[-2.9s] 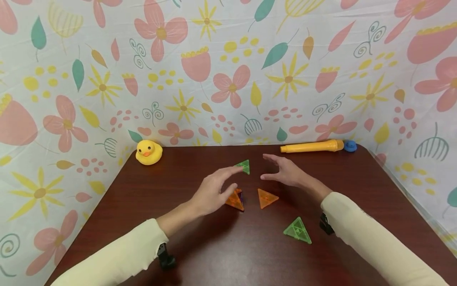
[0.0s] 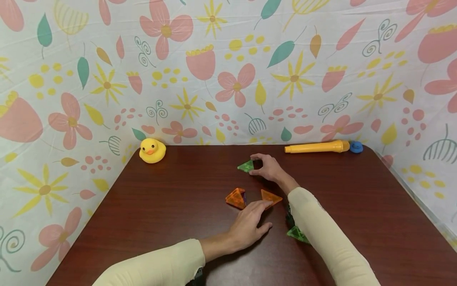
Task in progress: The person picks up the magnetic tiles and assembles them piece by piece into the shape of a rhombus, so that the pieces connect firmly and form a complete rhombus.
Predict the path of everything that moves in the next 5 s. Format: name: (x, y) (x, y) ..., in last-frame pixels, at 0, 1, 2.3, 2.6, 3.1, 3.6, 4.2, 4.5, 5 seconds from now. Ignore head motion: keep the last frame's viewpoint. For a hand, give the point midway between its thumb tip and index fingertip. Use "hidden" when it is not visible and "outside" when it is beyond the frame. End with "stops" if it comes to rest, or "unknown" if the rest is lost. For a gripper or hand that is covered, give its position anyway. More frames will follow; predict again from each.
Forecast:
green triangular magnetic tile: (247, 167) (256, 171) (262, 174) (265, 176) (270, 182) (271, 187) stops
right hand: (257, 164) (264, 171) (272, 170) (276, 173) (280, 182) (282, 186) stops

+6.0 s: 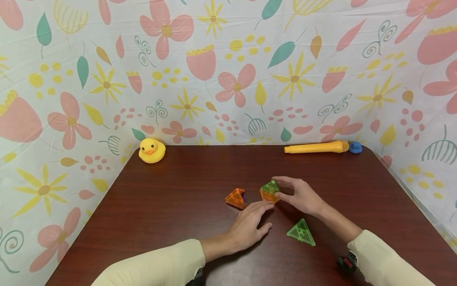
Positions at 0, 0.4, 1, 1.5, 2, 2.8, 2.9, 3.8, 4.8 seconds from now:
right hand: (281, 187) (288, 190) (298, 202) (305, 216) (305, 224) (307, 226) (306, 226) (306, 223) (304, 223)

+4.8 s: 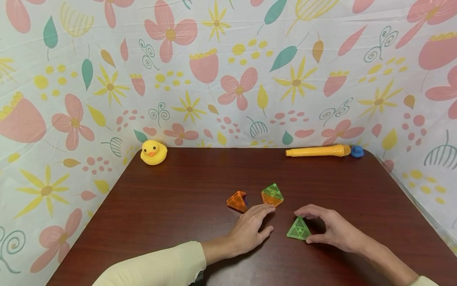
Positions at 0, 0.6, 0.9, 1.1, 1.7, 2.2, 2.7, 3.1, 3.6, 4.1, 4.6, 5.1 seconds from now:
green triangular magnetic tile: (299, 230) (298, 227) (298, 227) (298, 227) (298, 225) (297, 222) (293, 217) (289, 213) (283, 209) (279, 206) (276, 205) (275, 204)
right hand: (306, 226) (306, 225) (305, 225) (305, 225) (305, 220) (309, 221) (305, 216) (301, 212) (296, 208) (290, 206) (287, 204) (286, 203)

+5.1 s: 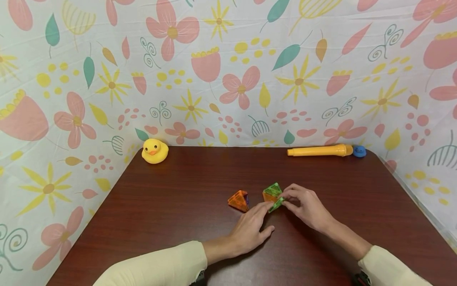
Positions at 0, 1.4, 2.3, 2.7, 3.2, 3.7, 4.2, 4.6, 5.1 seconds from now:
left hand: (282, 215) (281, 213) (281, 213) (281, 211) (280, 211) (280, 211) (269, 194) (243, 182) (241, 196)
right hand: (288, 203) (284, 194) (284, 195) (284, 196) (284, 198) (285, 200) (285, 200) (286, 200) (282, 200)

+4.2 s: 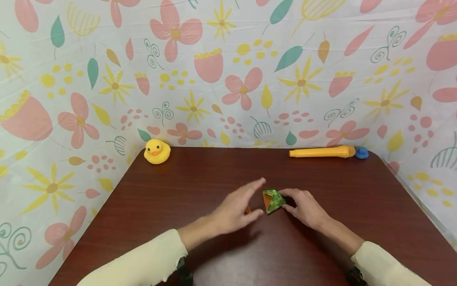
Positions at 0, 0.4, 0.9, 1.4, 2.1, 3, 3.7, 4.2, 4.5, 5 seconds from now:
orange triangular magnetic tile: (268, 202) (268, 202) (268, 202) (267, 203) (266, 203) (259, 203) stops
green triangular magnetic tile: (272, 193) (271, 193) (271, 193) (271, 193) (270, 193) (264, 195) (260, 194) stops
green triangular magnetic tile: (276, 203) (275, 203) (275, 202) (275, 203) (273, 203) (267, 203) stops
orange and purple magnetic tile pyramid: (247, 210) (247, 210) (247, 210) (242, 201) (242, 202) (242, 202) stops
left hand: (271, 195) (245, 183) (243, 196) (245, 200) stops
right hand: (287, 201) (288, 201) (284, 201) (280, 201) (278, 201) (270, 202) (267, 203) (273, 202) (276, 202) (276, 203)

